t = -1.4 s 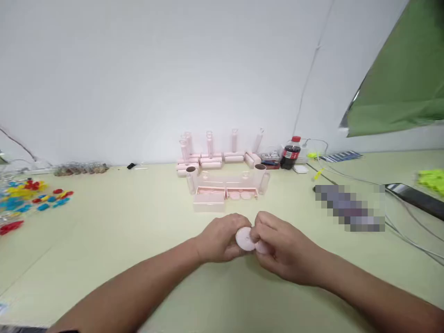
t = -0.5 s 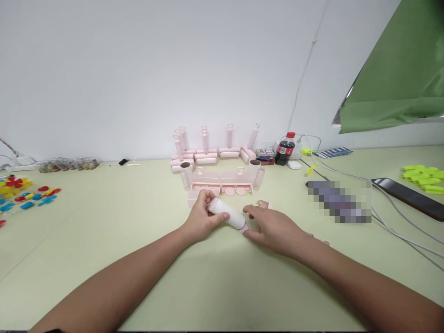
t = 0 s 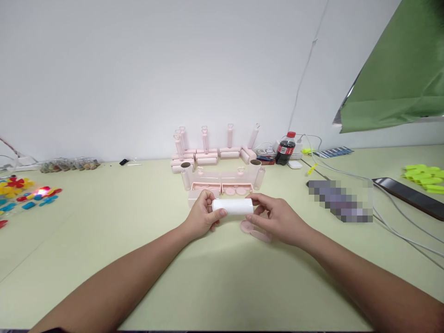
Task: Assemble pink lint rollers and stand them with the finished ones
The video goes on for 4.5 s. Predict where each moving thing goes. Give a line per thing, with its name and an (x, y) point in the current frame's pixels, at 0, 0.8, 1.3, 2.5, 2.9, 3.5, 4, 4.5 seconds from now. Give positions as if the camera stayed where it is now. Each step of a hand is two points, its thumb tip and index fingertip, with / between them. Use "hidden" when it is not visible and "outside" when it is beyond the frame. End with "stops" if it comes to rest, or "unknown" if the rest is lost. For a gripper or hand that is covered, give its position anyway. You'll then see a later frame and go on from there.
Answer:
white lint roll: (232, 206) (248, 193) (250, 191) (229, 219) (219, 218) (178, 187) stops
round pink end cap: (211, 206) (233, 225) hidden hidden hidden (201, 222) stops
round pink end cap: (246, 226) (246, 226) (231, 225) hidden hidden (213, 220) stops
clear roller cover: (196, 199) (196, 199) (196, 199) (196, 199) (196, 199) (202, 198) (204, 194) (203, 195)
left hand: (227, 209)/(213, 202) (237, 236)/(234, 228) (234, 259)/(239, 234) (217, 206)/(211, 190) (209, 211)/(206, 202) (183, 185)/(178, 175) (199, 212)/(203, 204) (201, 212)/(200, 200)
right hand: (248, 215)/(244, 204) (261, 192)/(261, 187) (264, 190)/(264, 185) (243, 230)/(239, 210) (234, 239)/(234, 217) (213, 212)/(206, 200) (208, 200)/(213, 189) (206, 199)/(218, 192)

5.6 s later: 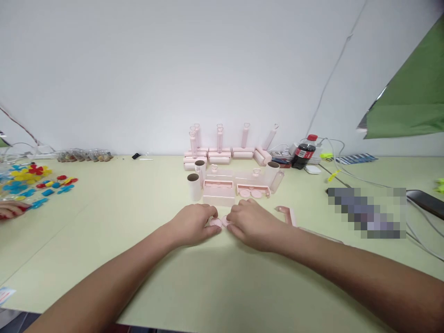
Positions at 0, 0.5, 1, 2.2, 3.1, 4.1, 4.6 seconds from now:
pink roller frame: (288, 217) (288, 217) (280, 226) (248, 238) (244, 243) (224, 213) (227, 215)
clear roller handle: (316, 234) (316, 234) (298, 226) (262, 235) (260, 235) (210, 268) (207, 249)
round pink end cap: (216, 223) (215, 214) hidden (216, 212) (216, 212) hidden hidden
round pink end cap: (225, 221) (228, 211) (228, 211) (228, 211) (228, 211) (226, 228) hidden
left hand: (219, 227)/(215, 223) (217, 216)/(211, 220) (234, 223)/(226, 233) (253, 233)/(242, 247) (255, 232)/(251, 229) (217, 212)/(211, 219) (212, 214)/(218, 217)
right hand: (229, 223)/(235, 229) (241, 220)/(236, 218) (293, 229)/(290, 231) (254, 243)/(246, 235) (254, 242)/(254, 240) (213, 280)/(214, 259) (208, 257)/(210, 238)

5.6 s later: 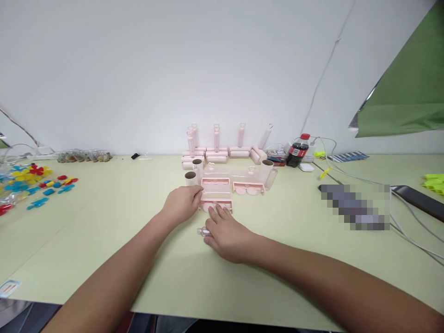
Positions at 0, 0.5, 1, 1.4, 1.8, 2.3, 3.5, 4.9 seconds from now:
clear roller handle: (205, 232) (204, 231) (204, 231) (205, 232) (213, 214) (207, 209) (190, 188) (193, 192)
pink heart-loop plug: hidden hidden hidden hidden hidden (221, 225) (173, 228) (202, 178)
left hand: (199, 192)/(202, 195) (195, 193)/(191, 203) (194, 198)/(194, 206) (207, 198)/(199, 209) (211, 201)/(194, 211) (213, 206)/(205, 216) (193, 193)/(183, 198) (195, 205)/(181, 208)
right hand: (206, 238)/(208, 227) (204, 238)/(207, 226) (205, 237)/(208, 227) (206, 238)/(207, 228) (208, 225)/(211, 218) (208, 228)/(207, 219) (179, 273)/(173, 253) (203, 182)/(198, 175)

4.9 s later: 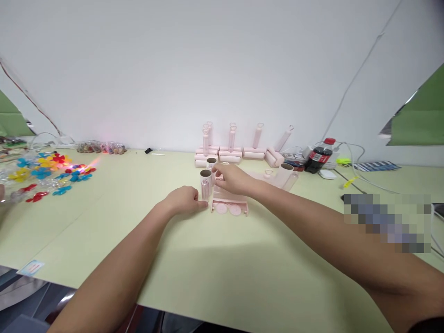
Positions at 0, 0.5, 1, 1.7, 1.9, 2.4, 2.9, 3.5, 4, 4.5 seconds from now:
white lint roll: hidden hidden hidden (265, 135) (271, 174) (276, 212) (321, 186) (304, 195) (298, 197) (298, 199)
pink roller frame: (254, 151) (254, 151) (255, 151) (266, 127) (274, 162) (287, 209) (337, 187) (317, 195) (310, 197) (310, 197)
clear roller handle with heart loop: (257, 136) (257, 136) (257, 135) (281, 103) (300, 135) (334, 195) (384, 183) (350, 186) stops
clear roller cover: hidden hidden hidden (264, 137) (274, 176) (292, 217) (306, 209) (295, 206) (291, 203) (281, 201)
left hand: (207, 205)/(193, 206) (219, 225)/(202, 224) (226, 229)/(210, 230) (233, 227)/(222, 230) (243, 219)/(235, 223) (287, 223)/(271, 203) (293, 220)/(286, 200) (283, 216)/(277, 202) (284, 213)/(282, 199) (272, 212)/(269, 198)
right hand: (216, 181)/(211, 174) (253, 142)/(252, 133) (256, 145)/(254, 133) (276, 114)/(277, 93) (291, 143)/(295, 125) (301, 200)/(292, 200) (355, 176)/(352, 179) (326, 183)/(328, 186) (321, 182)/(318, 190) (323, 182)/(318, 192)

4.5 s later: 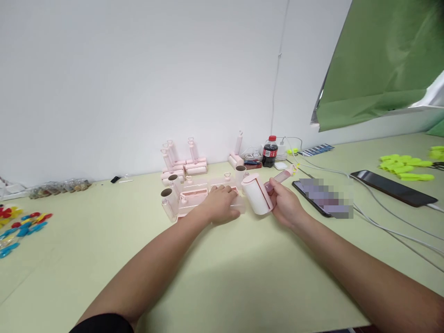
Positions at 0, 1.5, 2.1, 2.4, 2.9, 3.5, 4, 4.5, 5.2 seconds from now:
white lint roll: (255, 196) (237, 229) (242, 241) (227, 225) (235, 220) (232, 214) (228, 208) (235, 213) (254, 194)
pink roller frame: (264, 192) (248, 229) (259, 240) (262, 212) (268, 236) stops
clear roller cover: (236, 203) (224, 204) stops
round pink end cap: hidden hidden (245, 235) (230, 222) (219, 214) (209, 209) (206, 209) (211, 213) hidden
round pink end cap: hidden hidden hidden hidden hidden hidden (252, 211) (246, 218) (237, 231)
left hand: (238, 214)/(235, 201) (251, 242)/(245, 219) (252, 244)/(247, 228) (243, 231)/(233, 212) (236, 223)/(218, 210) (225, 207)/(211, 207) (220, 202)/(210, 206) (223, 202)/(224, 210) (231, 230)/(228, 226)
right hand: (268, 177)/(268, 186) (244, 237)/(242, 228) (261, 243)/(260, 242) (254, 215)/(260, 212) (259, 234)/(247, 216) (252, 216)/(241, 211) (251, 215)/(240, 208) (248, 228)/(238, 195) (251, 195)/(256, 182)

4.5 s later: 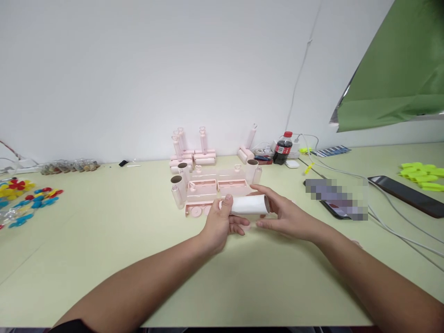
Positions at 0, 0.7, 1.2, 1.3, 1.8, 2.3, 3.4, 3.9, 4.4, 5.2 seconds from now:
white lint roll: (246, 204) (265, 189) stops
pink roller frame: (286, 228) (286, 228) (286, 228) (286, 228) (281, 212) (257, 226) (243, 196) (251, 212) (250, 212) (242, 210)
clear roller handle with heart loop: hidden hidden (321, 231) (321, 231) (316, 226) (277, 223) (258, 234) (234, 257) (233, 248) (236, 219)
round pink end cap: (220, 203) hidden hidden hidden hidden hidden (235, 221) hidden hidden hidden
round pink end cap: (256, 211) (246, 222) (246, 222) (246, 222) (246, 222) hidden (247, 220) (249, 220) (251, 216) hidden
left hand: (234, 193)/(233, 202) (238, 222)/(235, 218) (246, 234)/(245, 234) (245, 233)/(246, 236) (245, 227)/(247, 227) (252, 214)/(253, 221) (235, 198)/(237, 199) (238, 211)/(238, 211) (237, 212)/(236, 212) (231, 213)/(219, 222)
right hand: (257, 221)/(248, 188) (261, 189)/(267, 177) (285, 192)/(289, 190) (295, 198)/(299, 201) (292, 221)/(300, 219) (267, 236)/(257, 224) (255, 236)/(257, 240) (233, 256)/(227, 236) (233, 251)/(223, 226) (246, 228)/(254, 231)

